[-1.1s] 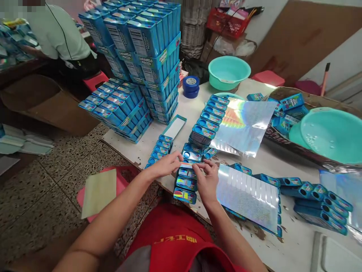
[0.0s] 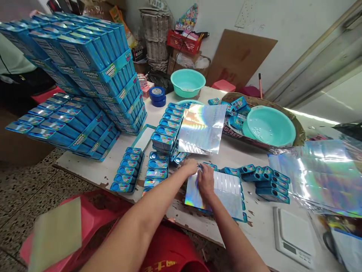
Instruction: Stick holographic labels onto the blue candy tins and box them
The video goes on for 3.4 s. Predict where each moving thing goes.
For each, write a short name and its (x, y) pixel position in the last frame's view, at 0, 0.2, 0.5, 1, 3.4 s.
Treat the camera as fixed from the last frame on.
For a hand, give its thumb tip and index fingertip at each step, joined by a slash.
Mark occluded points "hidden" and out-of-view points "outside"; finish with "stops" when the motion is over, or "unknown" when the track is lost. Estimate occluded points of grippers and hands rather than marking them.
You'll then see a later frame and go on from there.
holographic label sheet: (216, 192) (216, 191) (217, 192) (210, 199) (220, 194)
holographic label strip: hidden hidden (197, 167) (209, 178) hidden
left hand: (198, 166)/(198, 163) (196, 164)/(194, 165) (192, 166)/(193, 167) (209, 176)/(210, 175) unknown
right hand: (201, 169)/(199, 163) (199, 169)/(196, 163) (199, 172)/(196, 172) (216, 179)/(216, 180) (210, 177)/(209, 178)

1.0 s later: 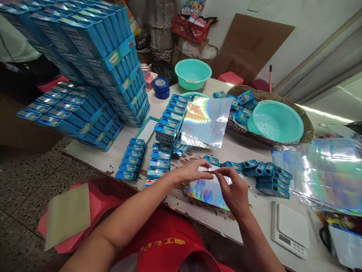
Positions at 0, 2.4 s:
holographic label sheet: (210, 190) (220, 186)
right hand: (217, 171)/(217, 173) (212, 170)/(210, 171)

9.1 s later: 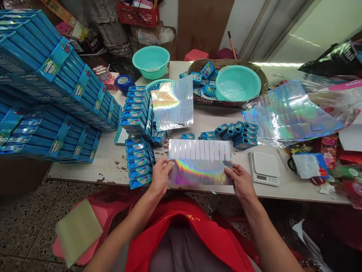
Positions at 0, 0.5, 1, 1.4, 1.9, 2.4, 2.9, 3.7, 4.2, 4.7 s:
holographic label sheet: (200, 162) (184, 195) (174, 211) (171, 226) (196, 243) (191, 190) (195, 166) (194, 161) stops
holographic label strip: hidden hidden hidden hidden hidden hidden hidden (218, 142) (198, 152) (133, 189)
left hand: (175, 161)/(170, 162) (151, 202)/(153, 183) (132, 211)/(137, 212) (203, 260)/(207, 228) (189, 215)/(185, 213) (168, 164)/(166, 169) (205, 138)/(203, 142) (203, 136)/(201, 139) (194, 155)/(194, 159) (122, 188)/(127, 187)
right hand: (224, 167)/(227, 165) (218, 208)/(219, 186) (208, 222)/(214, 207) (205, 265)/(211, 245) (224, 238)/(224, 235) (225, 171)/(220, 164) (215, 136)/(210, 132) (221, 141)/(220, 143) (200, 150)/(200, 150) (134, 187)/(136, 188)

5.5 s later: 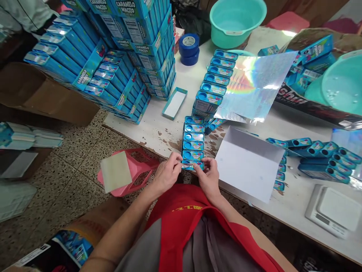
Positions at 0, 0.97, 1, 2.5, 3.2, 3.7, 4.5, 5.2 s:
holographic label sheet: (249, 163) (249, 163) (249, 163) (249, 163) (239, 164) (239, 164) (238, 164) (250, 163)
holographic label strip: hidden hidden hidden hidden hidden hidden (292, 157) (238, 167)
left hand: (179, 164)/(181, 162) (179, 163)/(179, 162) (178, 164)/(179, 162) (192, 170)/(188, 150) (275, 143)/(270, 145) (273, 142)/(270, 146) (273, 140)/(269, 144) (231, 164)/(232, 164)
right hand: (196, 163)/(201, 161) (211, 158)/(192, 158) (209, 157)/(190, 159) (290, 130)/(294, 127) (278, 153)/(293, 143) (276, 156)/(276, 150) (297, 158)/(292, 160) (249, 168)/(246, 169)

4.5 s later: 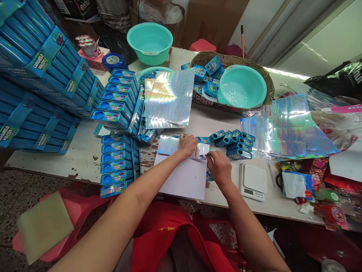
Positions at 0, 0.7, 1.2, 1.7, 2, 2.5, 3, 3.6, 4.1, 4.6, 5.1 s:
holographic label strip: (206, 153) (146, 183) (112, 180) stops
holographic label strip: hidden hidden hidden hidden hidden hidden (196, 152) (169, 167) (110, 170) (115, 169) (113, 168)
left hand: (196, 141)/(197, 145) (138, 182)/(144, 181) (102, 182)/(107, 178) (96, 186)/(99, 174) (172, 138)/(176, 131) (193, 143)/(190, 144) (191, 142)/(190, 145) (162, 171)/(163, 176) (96, 171)/(100, 169) (103, 184)/(109, 175) (183, 142)/(184, 139)
right hand: (207, 154)/(207, 156) (151, 182)/(155, 182) (116, 179)/(123, 177) (131, 168)/(135, 164) (194, 138)/(201, 131) (193, 151)/(199, 141) (199, 155)/(199, 156) (167, 168)/(172, 167) (111, 168)/(115, 171) (114, 168)/(123, 163) (190, 148)/(195, 140)

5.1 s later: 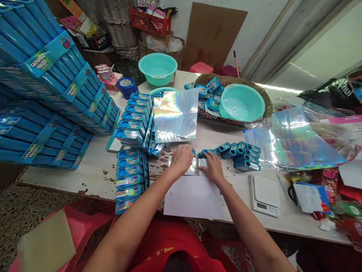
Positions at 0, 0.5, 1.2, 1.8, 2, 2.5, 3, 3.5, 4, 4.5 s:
holographic label strip: hidden hidden (204, 159) (211, 167) (163, 178) (124, 174) (126, 174) (128, 171) stops
holographic label strip: hidden hidden hidden hidden hidden hidden hidden hidden (199, 160) (211, 161)
left hand: (194, 155)/(194, 152) (201, 156)/(200, 159) (200, 155)/(200, 157) (208, 166)/(209, 166) (156, 178)/(160, 179) (115, 174)/(117, 174) (116, 184)/(123, 177) (194, 155)/(194, 152) (197, 157)/(196, 157) (205, 154)/(208, 151)
right hand: (199, 161)/(203, 152) (204, 163)/(203, 156) (204, 166)/(203, 162) (213, 169)/(215, 170) (165, 176)/(169, 176) (127, 173)/(130, 173) (129, 172)/(136, 167) (194, 161)/(200, 153) (200, 163)/(199, 161) (220, 162)/(222, 164)

